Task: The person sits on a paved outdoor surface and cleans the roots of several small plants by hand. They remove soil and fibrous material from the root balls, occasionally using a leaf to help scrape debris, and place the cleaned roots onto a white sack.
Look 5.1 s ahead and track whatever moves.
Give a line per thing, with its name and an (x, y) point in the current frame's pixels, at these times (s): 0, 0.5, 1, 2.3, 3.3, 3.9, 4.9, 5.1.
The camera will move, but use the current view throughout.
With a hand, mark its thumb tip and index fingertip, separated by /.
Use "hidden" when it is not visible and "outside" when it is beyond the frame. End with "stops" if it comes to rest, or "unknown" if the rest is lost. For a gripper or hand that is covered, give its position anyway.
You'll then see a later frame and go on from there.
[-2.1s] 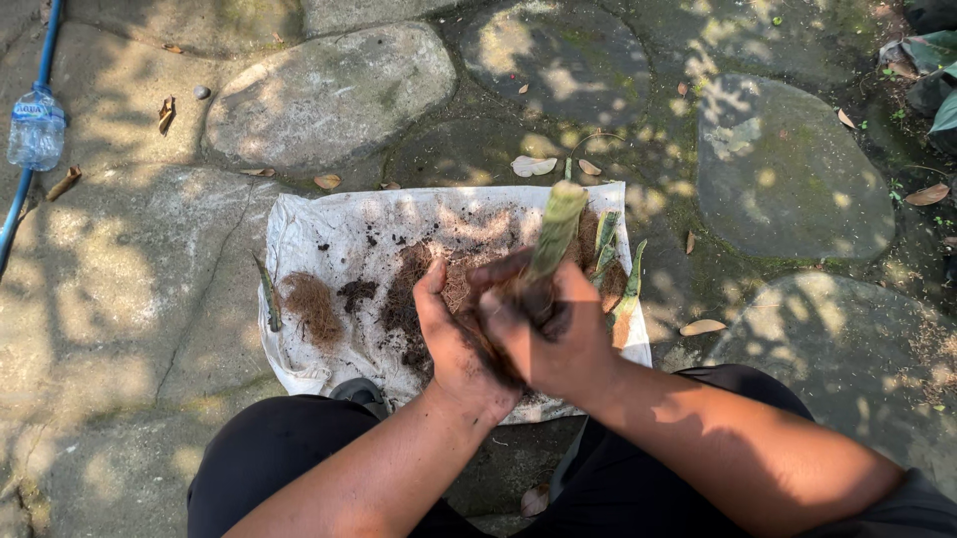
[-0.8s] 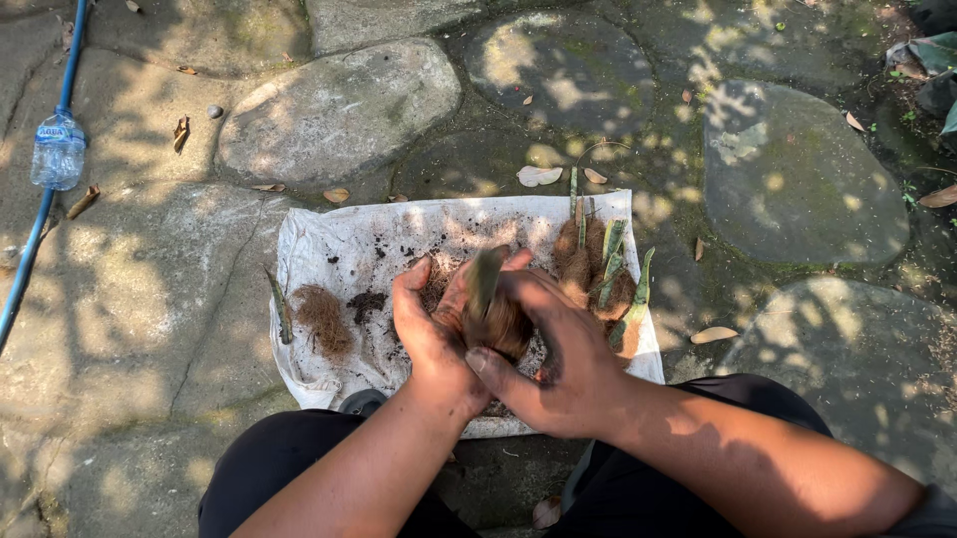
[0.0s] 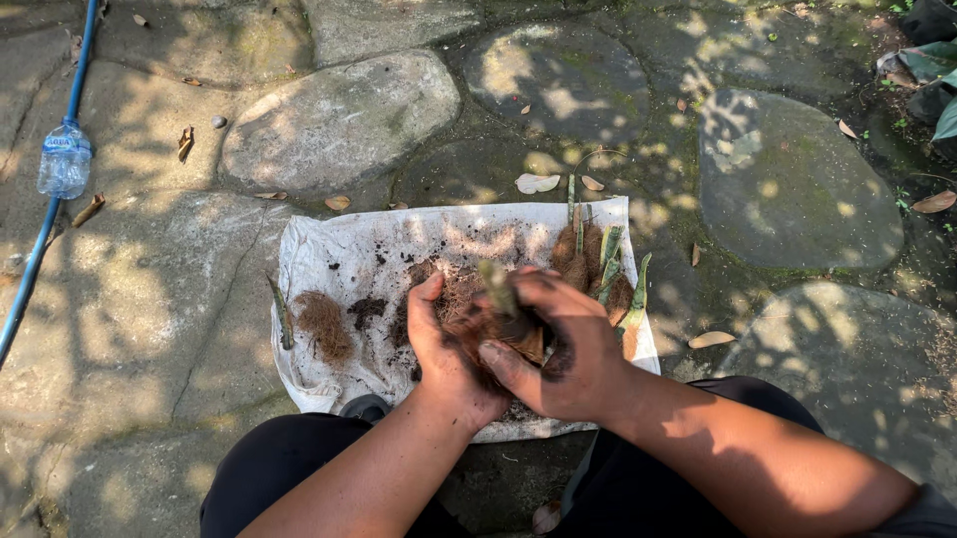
snake plant cutting with soil root ball: (508, 326) (539, 302) (518, 363) (504, 320) (519, 317) (512, 315) (531, 305) (532, 302)
left hand: (431, 281)/(524, 277) (427, 290)/(508, 275) (441, 295)/(526, 284) (420, 287)/(493, 268) (439, 283)/(516, 277) (446, 280)/(499, 278) (461, 285)/(514, 277) (469, 294)/(519, 278)
right hand: (487, 354)/(490, 300) (501, 316)/(511, 288) (486, 384)/(488, 329) (501, 347)/(502, 293) (501, 351)/(491, 302) (544, 289)/(510, 261) (516, 314)/(523, 275) (519, 314)/(519, 287)

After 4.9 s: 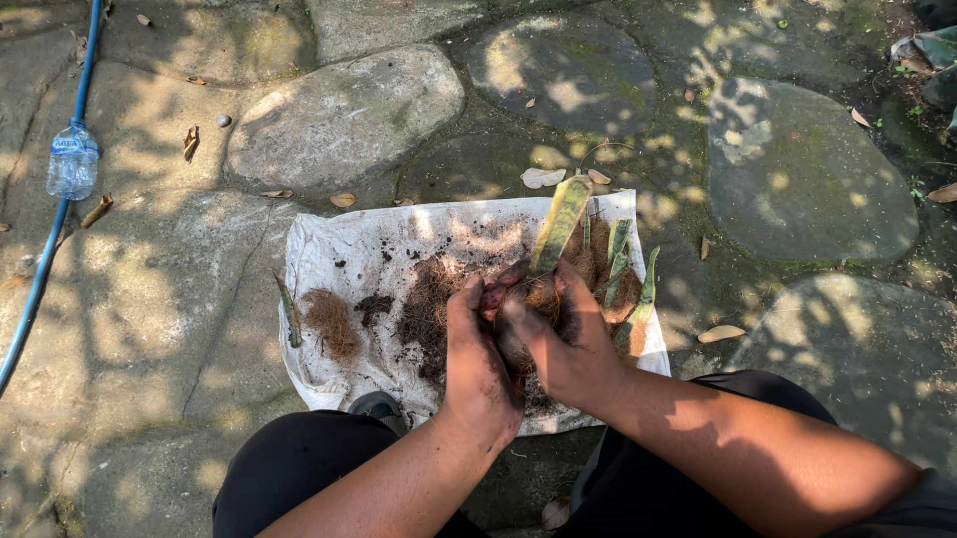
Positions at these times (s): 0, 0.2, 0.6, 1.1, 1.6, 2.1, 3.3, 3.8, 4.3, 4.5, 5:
snake plant cutting with soil root ball: (535, 302) (536, 299) (537, 300) (538, 297) (542, 299) (545, 307) (527, 310) (654, 190) (540, 304) (533, 308) (524, 325)
left hand: (465, 283)/(518, 274) (473, 292)/(523, 275) (507, 287)/(516, 272) (511, 297)/(518, 277) (501, 294)/(522, 277) (522, 303)/(517, 277) (465, 273)/(530, 269) (395, 240)/(457, 234) (327, 184)/(374, 188) (244, 144)/(299, 145) (129, 175)/(198, 173)
right hand: (520, 311)/(527, 272) (524, 311)/(523, 284) (551, 299)/(529, 268) (539, 301)/(518, 285) (535, 311)/(518, 283) (573, 308)/(521, 286) (502, 288)/(494, 294) (701, 144)/(630, 143) (533, 278)/(555, 274) (509, 314)/(543, 313) (508, 340)/(551, 325)

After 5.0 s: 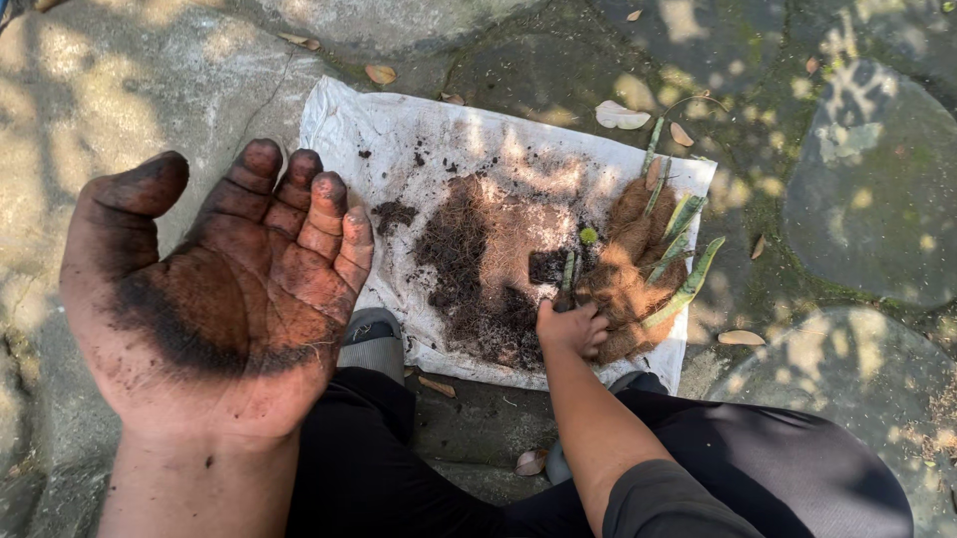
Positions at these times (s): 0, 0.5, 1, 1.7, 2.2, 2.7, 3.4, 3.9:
snake plant cutting with soil root ball: (565, 296) (572, 339) (572, 339) (572, 339) (572, 339) (572, 339) (572, 339) hidden
clump of brown coconut fiber: (513, 242) (513, 242) (512, 262) (548, 263) (621, 308) (635, 408) (616, 439) (625, 434)
left hand: (151, 160)/(266, 151) (185, 181)/(302, 178) (269, 172)/(361, 176) (396, 177)/(457, 184) (514, 251)/(561, 240) (581, 329)/(640, 303) (589, 366)/(617, 309) (590, 444)/(689, 334)
right hand: (546, 310)/(595, 304) (488, 294)/(507, 211) (500, 303)/(518, 260) (557, 228)/(533, 215) (679, 254)/(623, 235) (658, 412)/(691, 353) (705, 510)/(693, 454) (672, 423)/(590, 350)

